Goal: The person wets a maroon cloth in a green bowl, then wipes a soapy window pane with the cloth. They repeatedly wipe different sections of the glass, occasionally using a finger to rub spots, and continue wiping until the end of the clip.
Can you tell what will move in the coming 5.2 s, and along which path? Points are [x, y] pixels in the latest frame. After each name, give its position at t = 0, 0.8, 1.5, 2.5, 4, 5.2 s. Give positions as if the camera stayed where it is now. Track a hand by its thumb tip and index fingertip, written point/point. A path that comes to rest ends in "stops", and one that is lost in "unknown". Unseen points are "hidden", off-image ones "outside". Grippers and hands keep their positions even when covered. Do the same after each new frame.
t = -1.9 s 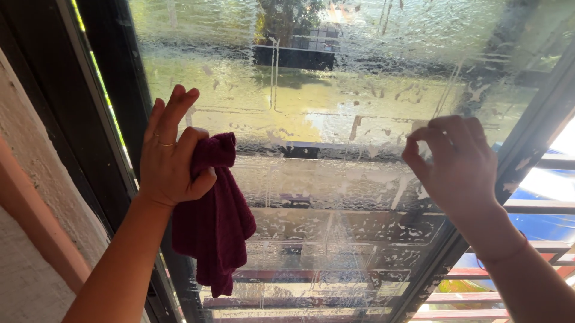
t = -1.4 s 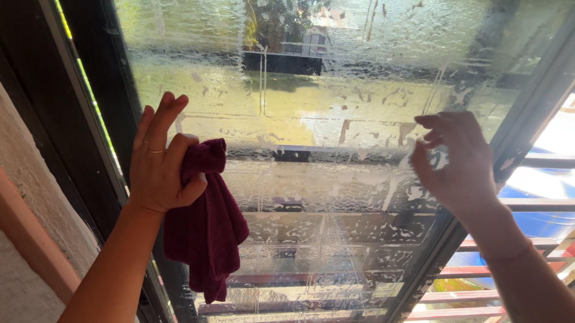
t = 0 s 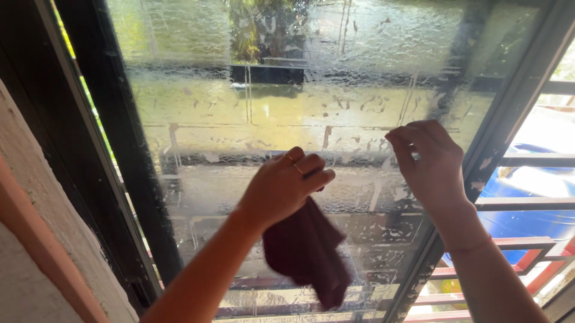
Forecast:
maroon cloth: [304, 240] [301, 226] [297, 223] [301, 222] [298, 214] [304, 208]
left hand: [314, 183]/[331, 171] [323, 166]/[326, 156] [322, 165]/[326, 155] [320, 168]/[328, 156] [322, 161]/[328, 149] [323, 156]/[331, 144]
right hand: [390, 138]/[392, 133] [393, 151]/[394, 142] [399, 153]/[408, 134] [393, 154]/[397, 144] [396, 143]/[402, 141] [386, 142]/[397, 140]

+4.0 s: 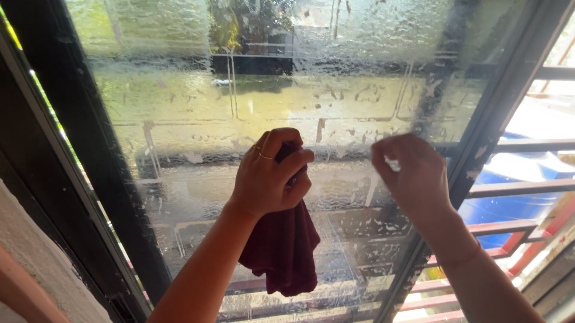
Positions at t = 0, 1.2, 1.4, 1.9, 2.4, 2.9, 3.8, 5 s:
right hand: [375, 148]/[381, 146] [365, 146]/[376, 145] [369, 145]/[378, 144] [372, 141]/[382, 133] [370, 141]/[370, 137] [369, 143]/[369, 139] [368, 146]/[371, 146] [365, 154]/[367, 153]

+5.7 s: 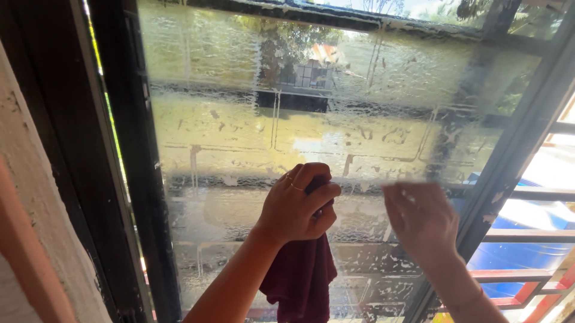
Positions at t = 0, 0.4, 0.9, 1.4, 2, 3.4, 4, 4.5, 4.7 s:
maroon cloth: [301, 260] [300, 259] [298, 260] [298, 259] [300, 262] [306, 263] [309, 263] [315, 260] [317, 259]
left hand: [328, 202]/[335, 191] [326, 202]/[334, 191] [326, 203]/[333, 192] [326, 202]/[334, 190] [326, 204]/[335, 192] [330, 205]/[338, 194] [334, 203]/[343, 192] [338, 200]/[347, 190] [339, 198]/[348, 188]
right hand: [386, 191]/[389, 190] [369, 194]/[368, 190] [369, 189]/[375, 187] [353, 222]/[369, 198] [425, 193]/[428, 189] [361, 225]/[368, 205] [358, 216]/[368, 202] [376, 201]/[380, 197] [425, 218]/[422, 205]

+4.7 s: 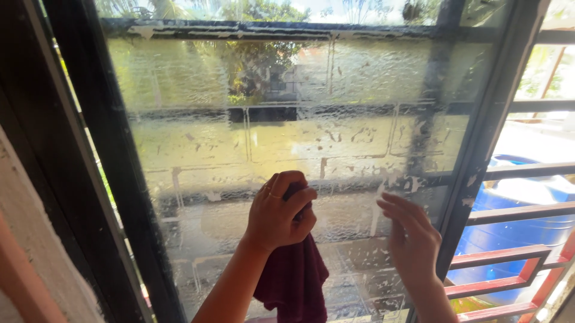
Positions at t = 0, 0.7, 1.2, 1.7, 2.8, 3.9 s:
maroon cloth: [293, 265] [303, 261] [303, 256] stops
right hand: [387, 213]/[380, 202] [381, 210]/[389, 205] [382, 203]/[389, 206] [379, 203]/[385, 202] [379, 211]/[384, 212] [376, 216]/[381, 217]

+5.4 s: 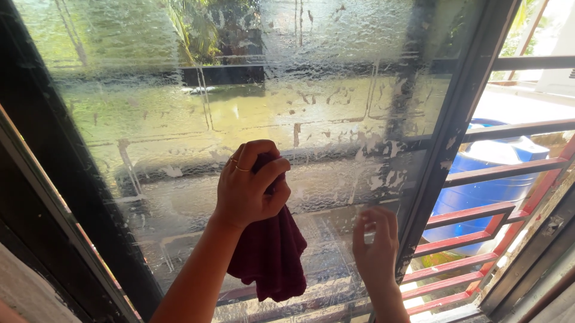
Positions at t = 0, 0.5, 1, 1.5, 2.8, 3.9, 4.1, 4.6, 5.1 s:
maroon cloth: [269, 240] [268, 239] [268, 238] [268, 237] [269, 249] [377, 286] [378, 280] [378, 257] [377, 230]
left hand: [281, 177]/[285, 167] [282, 176]/[286, 167] [283, 176]/[287, 165] [281, 174]/[286, 163] [286, 180]/[292, 166] [317, 189]/[321, 184] [319, 185]/[322, 179] [322, 180]/[325, 169] [325, 162]/[321, 155]
right hand: [361, 218]/[362, 211] [351, 206]/[354, 199] [354, 206]/[354, 201] [352, 209]/[350, 200] [346, 213]/[356, 183] [387, 284]/[402, 253] [393, 278]/[406, 246] [388, 254]/[397, 224] [387, 219]/[395, 192]

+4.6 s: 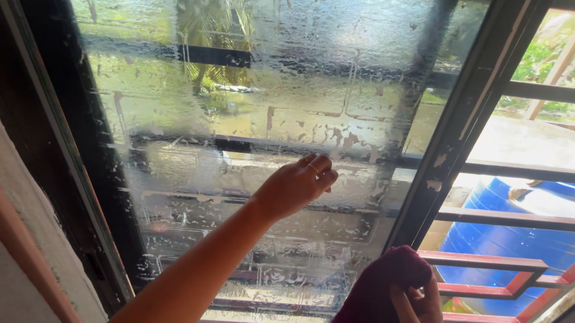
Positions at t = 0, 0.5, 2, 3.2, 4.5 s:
maroon cloth: [379, 289] [381, 257] [378, 223] [377, 231] [379, 197]
left hand: [325, 187]/[330, 175] [333, 168]/[330, 160] [324, 153]/[317, 143] [336, 159]/[335, 151] [328, 170]/[338, 158]
right hand: [392, 289]/[410, 257] [396, 248]/[413, 219] [389, 195]/[406, 173] [388, 199]/[396, 181] [392, 148]/[382, 129]

